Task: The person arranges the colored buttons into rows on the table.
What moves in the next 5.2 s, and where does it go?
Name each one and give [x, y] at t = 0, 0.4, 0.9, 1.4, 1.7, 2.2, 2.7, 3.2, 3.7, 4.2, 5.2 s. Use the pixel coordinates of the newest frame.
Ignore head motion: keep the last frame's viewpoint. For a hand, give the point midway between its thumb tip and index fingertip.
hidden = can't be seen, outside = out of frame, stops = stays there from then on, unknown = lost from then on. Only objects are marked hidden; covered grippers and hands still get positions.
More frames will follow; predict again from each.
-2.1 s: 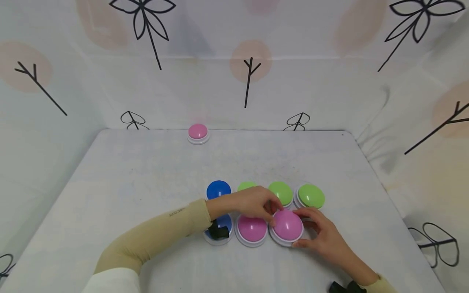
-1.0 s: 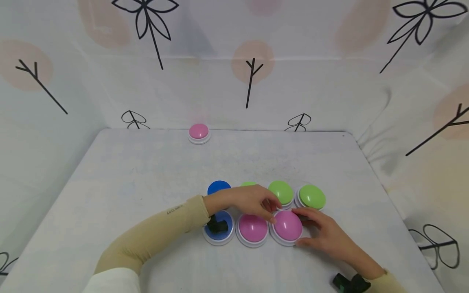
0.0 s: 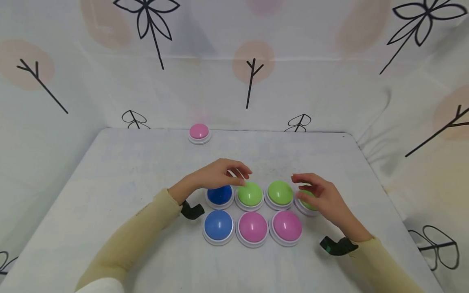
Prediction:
pink dome button with white base: [199, 133] [199, 133] [199, 133] [199, 133] [199, 133] [199, 133] [199, 133] [201, 142] [202, 143] [204, 142] [209, 141]
left hand: [255, 179] [231, 166] [209, 152] [196, 144] [193, 141] [195, 136] [198, 136] [201, 142] [203, 142] [204, 140] [209, 139]
right hand: [301, 186] [283, 172] [258, 152] [235, 142] [226, 139] [216, 136] [210, 135] [213, 141] [213, 143] [214, 142] [219, 139]

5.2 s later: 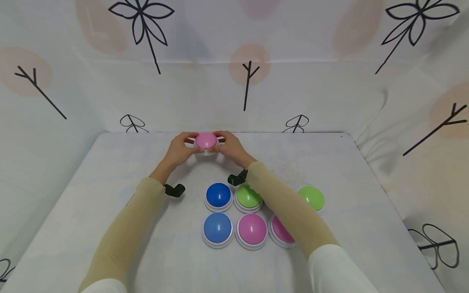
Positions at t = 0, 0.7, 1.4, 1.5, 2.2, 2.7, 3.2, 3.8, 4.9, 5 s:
pink dome button with white base: [206, 143] [216, 146] [227, 148] [229, 149] [243, 153] [262, 163] [284, 177] [308, 200] [319, 230] [319, 230]
left hand: [207, 141] [217, 144] [228, 146] [230, 147] [244, 152] [261, 162] [281, 176] [303, 200] [313, 224] [313, 224]
right hand: [217, 141] [227, 145] [238, 147] [240, 147] [255, 152] [275, 162] [297, 177] [321, 199] [333, 230] [332, 230]

